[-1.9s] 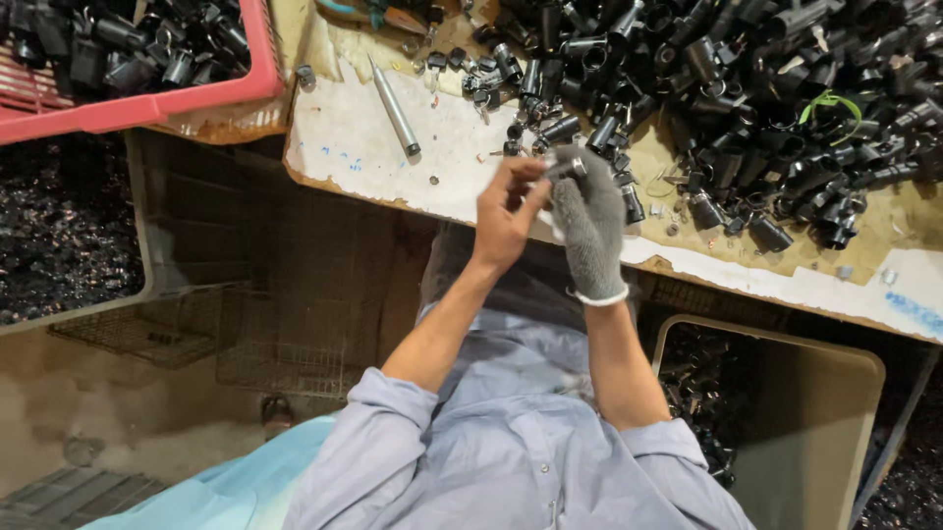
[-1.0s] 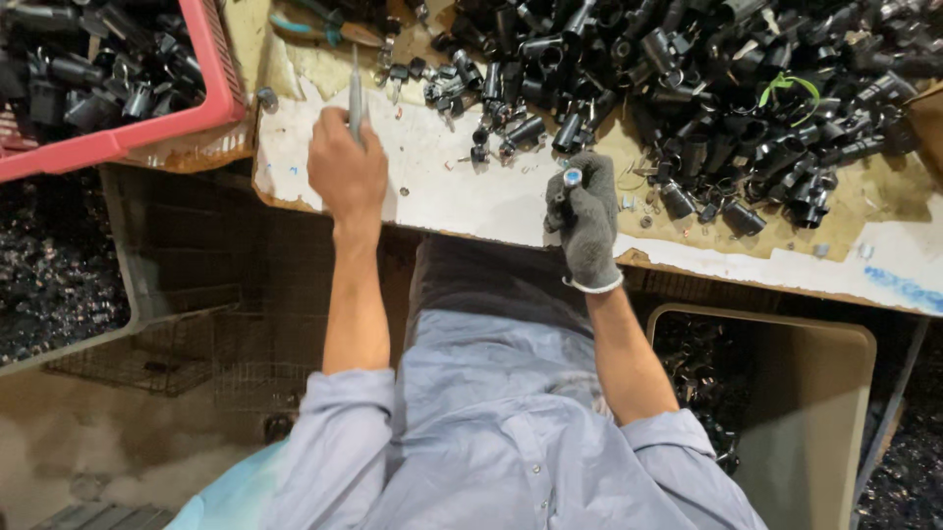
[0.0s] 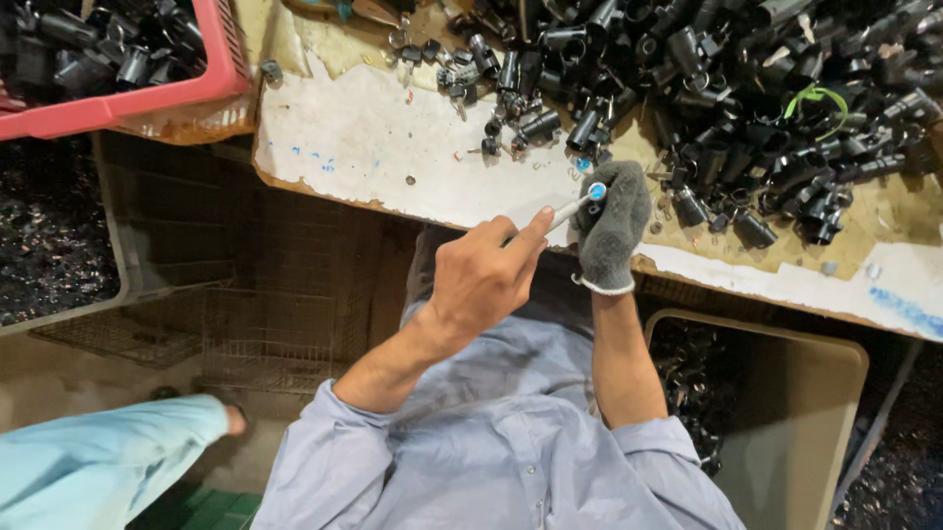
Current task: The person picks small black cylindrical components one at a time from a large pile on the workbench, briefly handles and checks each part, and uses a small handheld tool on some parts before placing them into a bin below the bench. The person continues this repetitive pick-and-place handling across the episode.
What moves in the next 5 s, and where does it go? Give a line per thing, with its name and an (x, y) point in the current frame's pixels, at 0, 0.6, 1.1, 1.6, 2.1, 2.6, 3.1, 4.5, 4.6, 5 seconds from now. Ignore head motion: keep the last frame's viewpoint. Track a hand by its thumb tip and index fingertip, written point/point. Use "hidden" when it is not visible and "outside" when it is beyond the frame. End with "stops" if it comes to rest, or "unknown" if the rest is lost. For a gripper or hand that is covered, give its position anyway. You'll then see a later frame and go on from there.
pointed metal hand tool: (561, 215) (575, 200) (590, 197) (591, 186) (574, 184) (579, 174) (566, 176) (469, 156) (472, 157) (512, 188)
black lock cylinder with blue end: (594, 197) (595, 193) (597, 203) (604, 198) (595, 197) (601, 181) (595, 180) (625, 174) (624, 180) (607, 185)
left hand: (541, 247)/(552, 211) (545, 242)/(565, 206) (559, 232)/(574, 200) (562, 224)/(583, 192) (556, 219)/(579, 187) (564, 212)/(574, 180) (559, 213)/(566, 183) (477, 177)/(465, 137) (479, 177)/(467, 138) (510, 199)/(507, 166)
right hand: (633, 174)/(600, 183) (621, 171)/(600, 183) (608, 168)/(602, 184) (624, 156)/(602, 158) (612, 160)/(589, 161) (643, 140)/(611, 154) (637, 139)/(613, 152) (620, 186)/(610, 161) (619, 192)/(611, 170) (589, 192)/(610, 161)

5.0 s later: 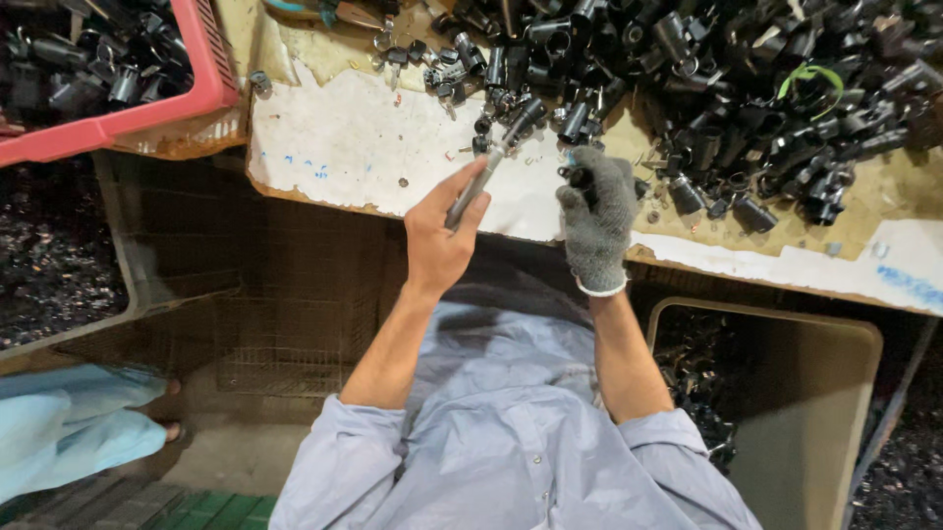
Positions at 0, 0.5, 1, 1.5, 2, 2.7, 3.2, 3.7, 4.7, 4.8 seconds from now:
pointed metal hand tool: (476, 185) (509, 195) (474, 158) (471, 169) (564, 179) (574, 169) (598, 174) (629, 191) (630, 185) (629, 183)
black lock cylinder with blue end: (578, 175) (596, 170) (574, 170) (584, 176) (596, 165) (597, 161) (612, 162) (631, 196) (655, 185) (658, 186)
left hand: (483, 195)/(478, 162) (512, 210)/(508, 178) (479, 169)/(473, 134) (477, 180)/(470, 149) (543, 214)/(551, 186) (577, 201)/(575, 170) (590, 205)/(595, 175) (620, 215)/(627, 185) (625, 191)/(629, 177) (623, 191)/(627, 177)
right hand: (561, 183)/(578, 152) (601, 173)/(593, 148) (562, 172)/(567, 142) (608, 164)/(579, 155) (614, 156)/(605, 130) (615, 153)/(607, 134) (634, 152)/(622, 139) (648, 169)/(638, 165) (673, 209)/(644, 162) (673, 207)/(645, 161)

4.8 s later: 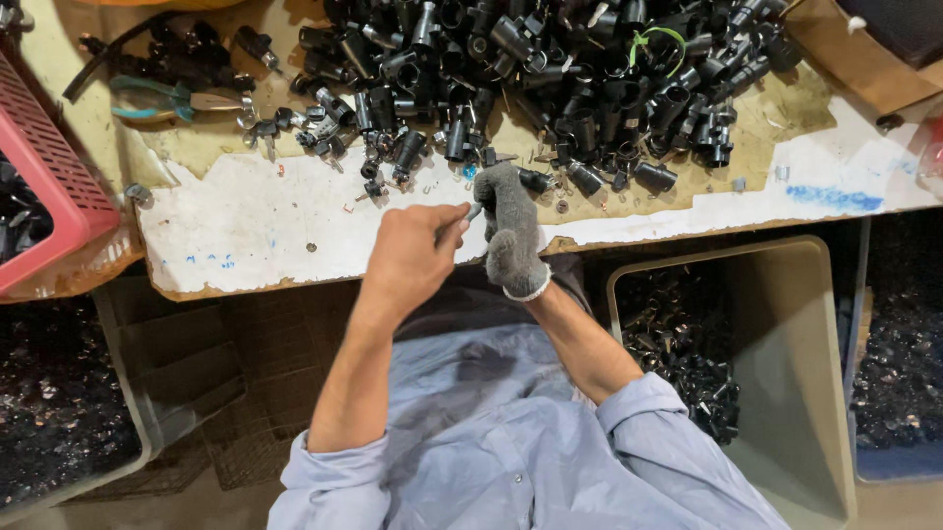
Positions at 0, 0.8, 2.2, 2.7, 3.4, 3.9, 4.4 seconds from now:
pointed metal hand tool: (469, 215) (471, 227) (488, 196) (487, 201) (486, 195) (483, 211) (481, 226)
black lock cylinder with blue end: (491, 212) (495, 200) (507, 183) (507, 180) (502, 180) (511, 183) (484, 207)
left hand: (464, 225)/(467, 209) (467, 259)/(463, 229) (485, 236)/(483, 192) (489, 245)/(481, 198) (491, 236)/(481, 196) (485, 220)/(485, 208) (479, 264)/(478, 213)
right hand: (500, 233)/(481, 188) (558, 207)/(500, 169) (520, 175)/(497, 162) (511, 182)/(497, 162) (484, 204)/(471, 181) (521, 187)/(489, 165) (525, 202)/(496, 172)

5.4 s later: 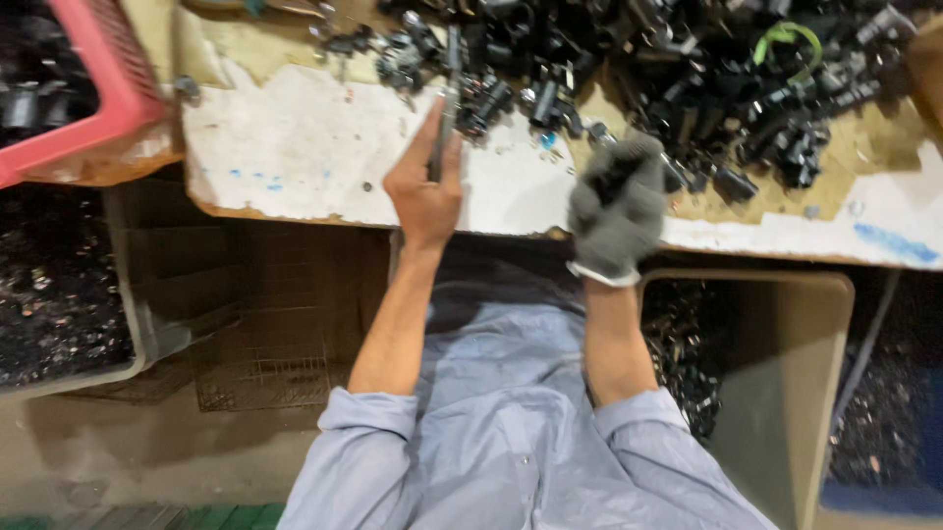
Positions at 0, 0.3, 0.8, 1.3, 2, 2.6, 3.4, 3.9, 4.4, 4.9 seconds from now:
pointed metal hand tool: (443, 135) (419, 130) (423, 145) (461, 159) (476, 164) (487, 160) (485, 159) (478, 154) (471, 150) (462, 144)
black lock cylinder with blue end: (614, 181) (644, 201) (604, 218) (640, 264) (651, 271) (664, 297) (682, 278) (676, 291) (663, 231) (646, 223)
left hand: (455, 135)/(437, 98) (434, 135)/(410, 96) (432, 153)/(413, 116) (474, 162)/(456, 123) (491, 167)/(472, 129) (502, 162)/(484, 124) (498, 164)/(481, 127) (490, 158)/(472, 122) (485, 156)/(467, 119) (477, 149)/(460, 111)
right hand: (636, 178)/(638, 155) (704, 203)/(676, 189) (615, 225)/(620, 188) (672, 247)/(657, 210) (641, 264)/(628, 265) (648, 292)/(651, 291) (662, 300)/(691, 267) (656, 283)/(665, 284) (639, 241)/(674, 214) (649, 240)/(651, 204)

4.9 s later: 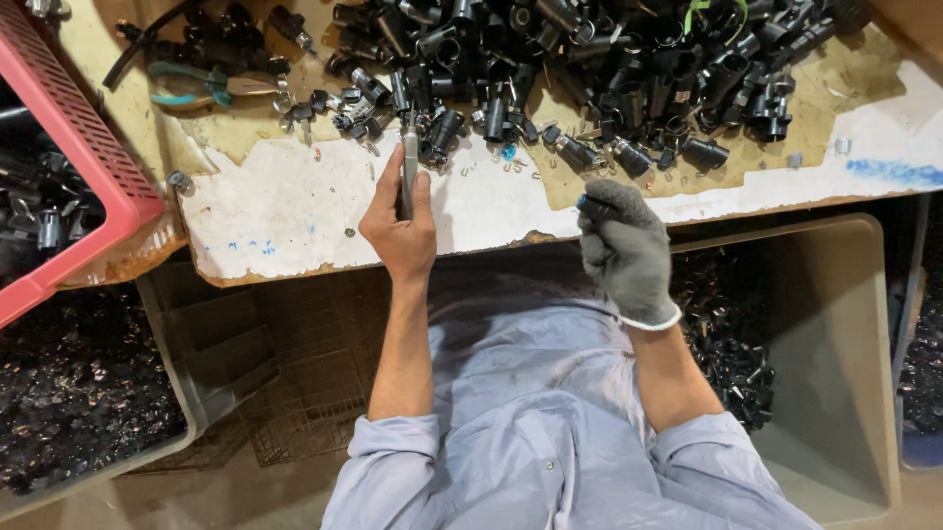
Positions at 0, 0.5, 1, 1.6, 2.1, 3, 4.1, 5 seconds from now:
pointed metal hand tool: (408, 174) (406, 173) (406, 174) (404, 169) (409, 171) (436, 180) (396, 170) (358, 174)
black lock cylinder with blue end: (595, 208) (594, 212) (603, 217) (588, 217) (616, 234) hidden hidden hidden
left hand: (423, 175)/(398, 146) (419, 173)/(394, 145) (419, 174)/(396, 145) (415, 168)/(390, 141) (419, 172)/(399, 143) (451, 174)/(430, 147) (406, 176)/(385, 150) (371, 177)/(345, 150)
right hand: (601, 223)/(596, 189) (601, 230)/(595, 195) (610, 219)/(614, 214) (586, 226)/(593, 190) (590, 234)/(598, 222) unknown

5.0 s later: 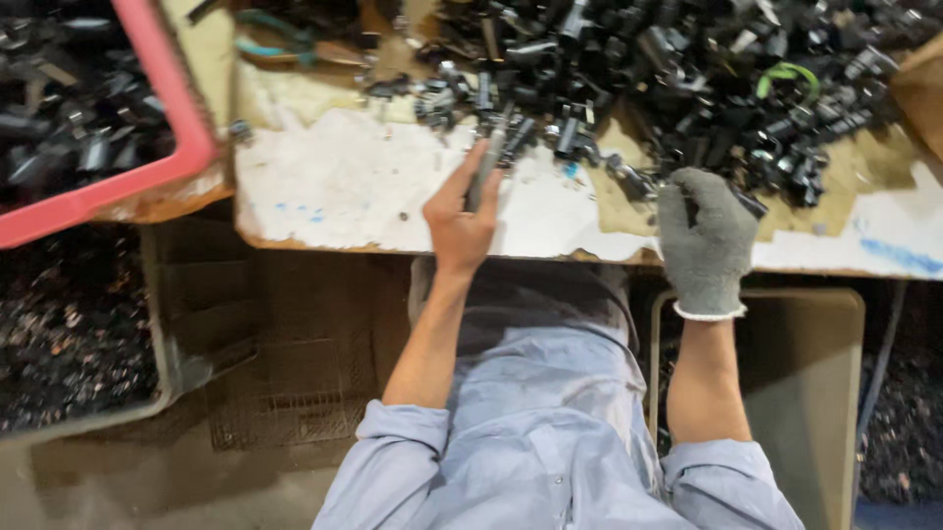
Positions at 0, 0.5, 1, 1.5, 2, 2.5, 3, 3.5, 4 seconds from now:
pointed metal hand tool: (485, 168) (503, 176) (503, 177) (527, 180) (539, 188) (545, 200) (559, 201) (703, 201) (692, 199)
black lock cylinder: (634, 181) (648, 186) (625, 183) (622, 213) (641, 192) (660, 208) (670, 201) (664, 208) (631, 210)
left hand: (496, 174)/(480, 143) (512, 184)/(496, 153) (514, 186)/(495, 149) (535, 185)/(520, 149) (548, 189)/(536, 155) (551, 203)/(544, 170) (567, 238)/(596, 206) (720, 241)/(709, 232) (697, 240)/(697, 228)
right hand: (657, 188)/(669, 175) (645, 205)/(678, 184) (679, 209)/(677, 171) (661, 204)/(670, 225) (695, 199)/(712, 200) (792, 223)/(740, 210) (821, 221)/(749, 194) (820, 206)/(762, 190) (753, 203)/(749, 202)

